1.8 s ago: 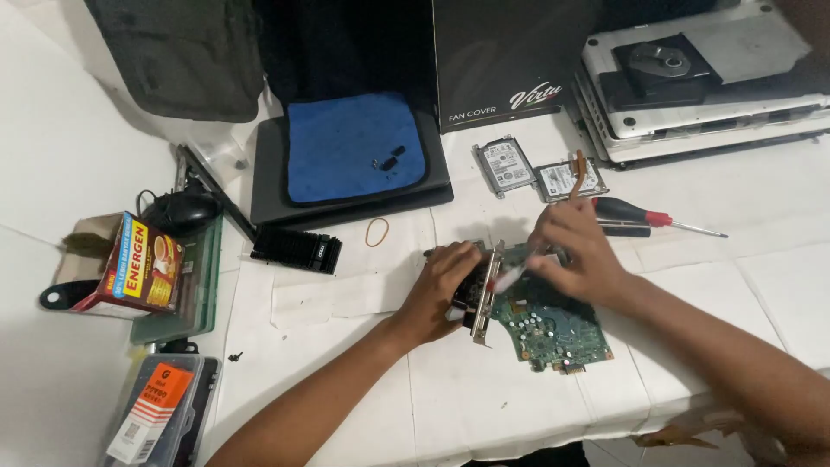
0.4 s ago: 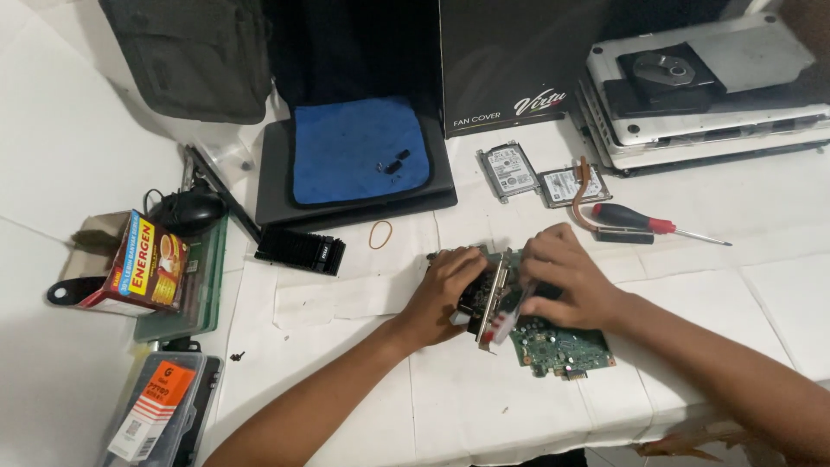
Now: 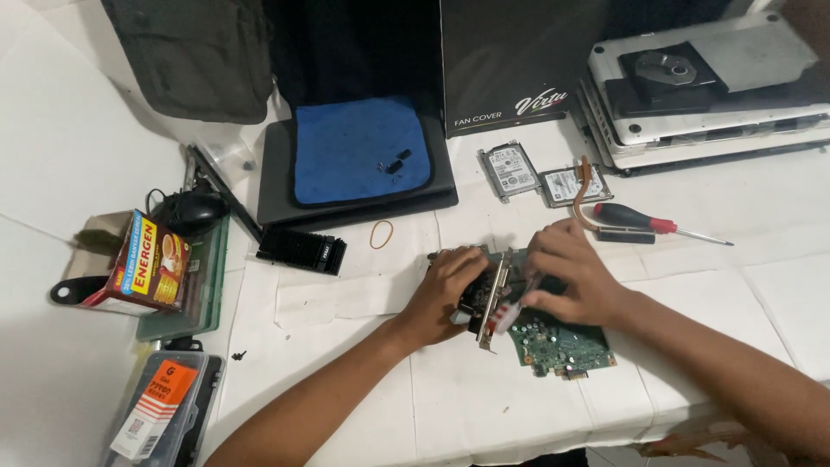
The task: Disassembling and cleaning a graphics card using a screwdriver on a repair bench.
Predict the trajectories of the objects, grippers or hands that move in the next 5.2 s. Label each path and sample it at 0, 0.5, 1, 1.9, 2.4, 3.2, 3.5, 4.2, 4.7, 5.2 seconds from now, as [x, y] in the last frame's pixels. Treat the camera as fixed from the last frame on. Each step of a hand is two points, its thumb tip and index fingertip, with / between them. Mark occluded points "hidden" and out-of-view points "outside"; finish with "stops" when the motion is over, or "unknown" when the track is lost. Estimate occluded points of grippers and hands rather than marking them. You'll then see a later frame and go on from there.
toothbrush with red and white head: [516, 306] [526, 284] [523, 284] [529, 274] stops
right hand: [518, 304]/[531, 284] [531, 280]/[540, 264] [522, 278]/[535, 265] [535, 261]/[545, 259] [526, 261]/[539, 261] [528, 272]/[546, 256] [526, 271]/[543, 254] [523, 269]/[541, 255] [523, 275]/[542, 258] [524, 267]/[544, 253]

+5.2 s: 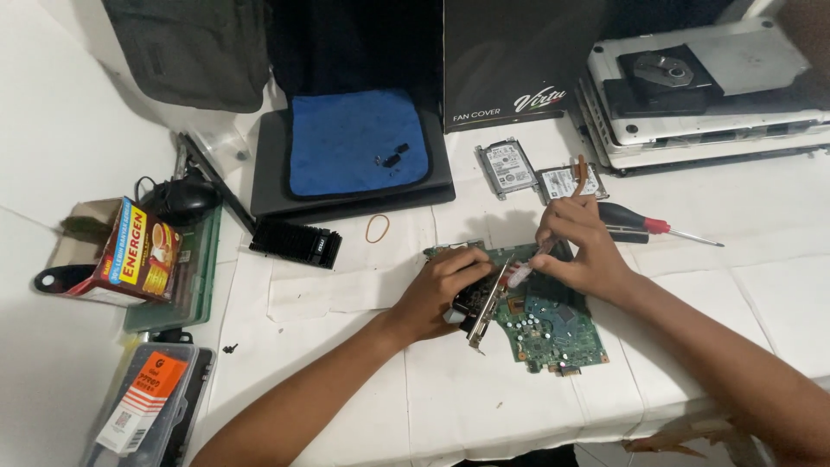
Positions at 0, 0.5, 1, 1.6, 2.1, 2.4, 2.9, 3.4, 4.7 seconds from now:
toothbrush with red and white head: [527, 269] [529, 264] [525, 273] [523, 277] [516, 286] [513, 296] [513, 290] [511, 302] [510, 306]
right hand: [523, 264]/[543, 250] [525, 259]/[544, 246] [522, 268]/[541, 250] [520, 276]/[538, 257] [511, 285]/[534, 262] [508, 298]/[531, 271] [511, 291]/[534, 267] [508, 302]/[535, 282] [506, 306]/[530, 282]

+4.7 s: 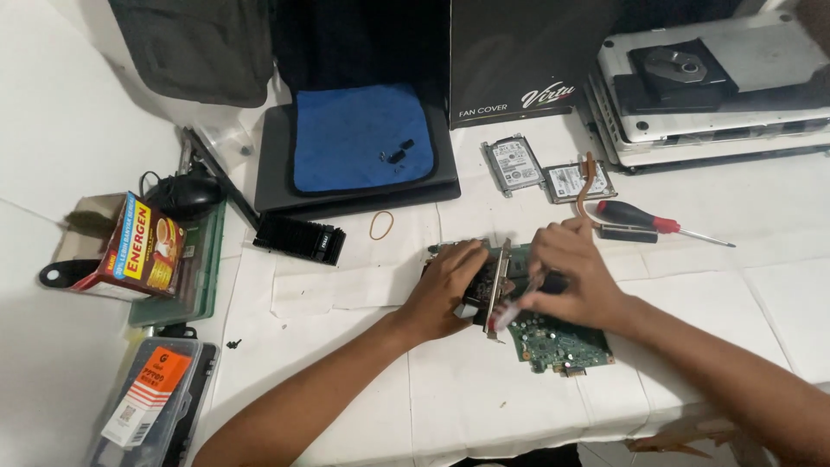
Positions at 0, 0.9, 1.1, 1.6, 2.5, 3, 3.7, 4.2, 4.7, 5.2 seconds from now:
toothbrush with red and white head: [515, 307] [529, 259] [520, 285] [518, 291] [532, 248] [528, 262] [536, 251] [520, 285] [520, 285] [533, 246]
right hand: [511, 308]/[536, 283] [530, 254]/[552, 250] [515, 283]/[541, 268] [515, 286]/[541, 271] [534, 240]/[558, 240] [528, 259]/[550, 250] [537, 244]/[560, 239] [517, 281]/[540, 264] [517, 283]/[542, 265] [535, 238]/[558, 237]

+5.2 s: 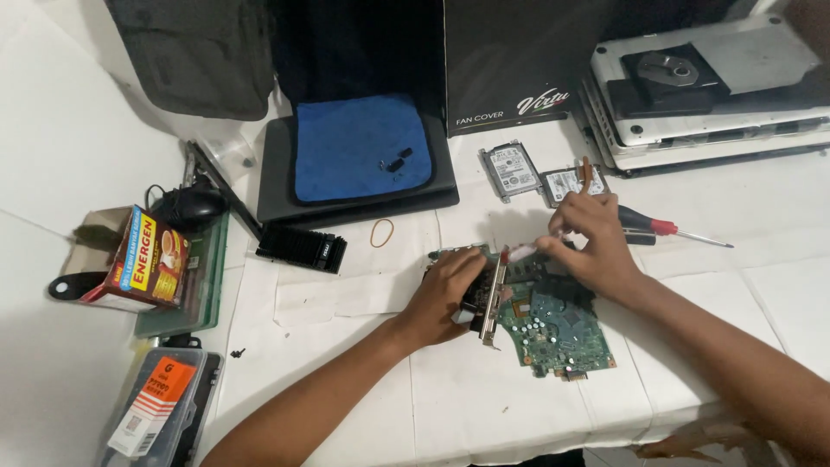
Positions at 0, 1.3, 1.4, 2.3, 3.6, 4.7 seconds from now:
toothbrush with red and white head: [532, 249] [523, 279] [513, 323] [524, 272] [530, 255] [521, 290]
right hand: [533, 242]/[556, 240] [522, 277]/[544, 260] [506, 327]/[527, 297] [524, 273]/[547, 253] [534, 252]/[555, 243] [520, 290]/[541, 267]

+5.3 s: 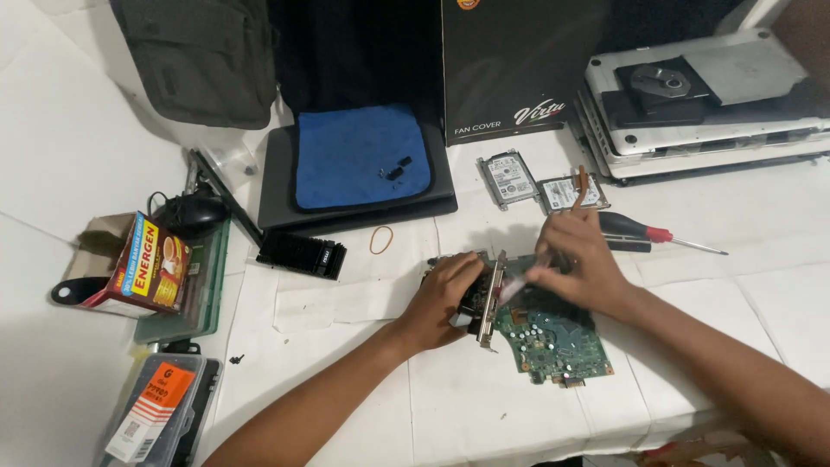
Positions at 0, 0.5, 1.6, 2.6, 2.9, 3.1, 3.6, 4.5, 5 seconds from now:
toothbrush with red and white head: [521, 282] [512, 314] [523, 274] [511, 322] [513, 303] [520, 281] [527, 258] [520, 283] [510, 330]
right hand: [520, 281]/[541, 261] [509, 317]/[532, 291] [522, 273]/[542, 258] [510, 323]/[528, 295] [511, 303]/[533, 280] [521, 282]/[541, 265] [527, 255]/[549, 247] [520, 283]/[539, 267] [505, 333]/[526, 302]

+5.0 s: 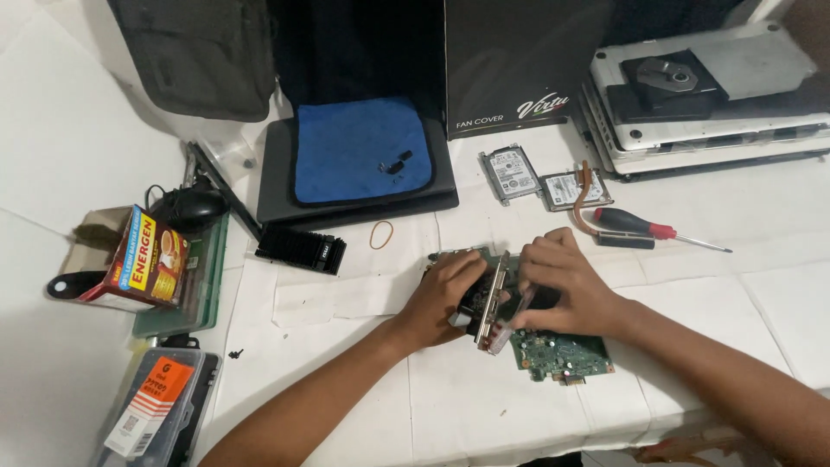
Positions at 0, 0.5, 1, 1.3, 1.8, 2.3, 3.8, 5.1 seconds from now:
toothbrush with red and white head: [510, 327] [518, 283] [528, 259] [526, 271] [525, 272] [513, 310] [518, 290] [519, 289]
right hand: [504, 330]/[526, 299] [519, 280]/[539, 266] [529, 255]/[546, 251] [527, 268]/[545, 256] [527, 269]/[543, 255] [511, 312]/[530, 285] [516, 288]/[537, 271] [515, 284]/[538, 270]

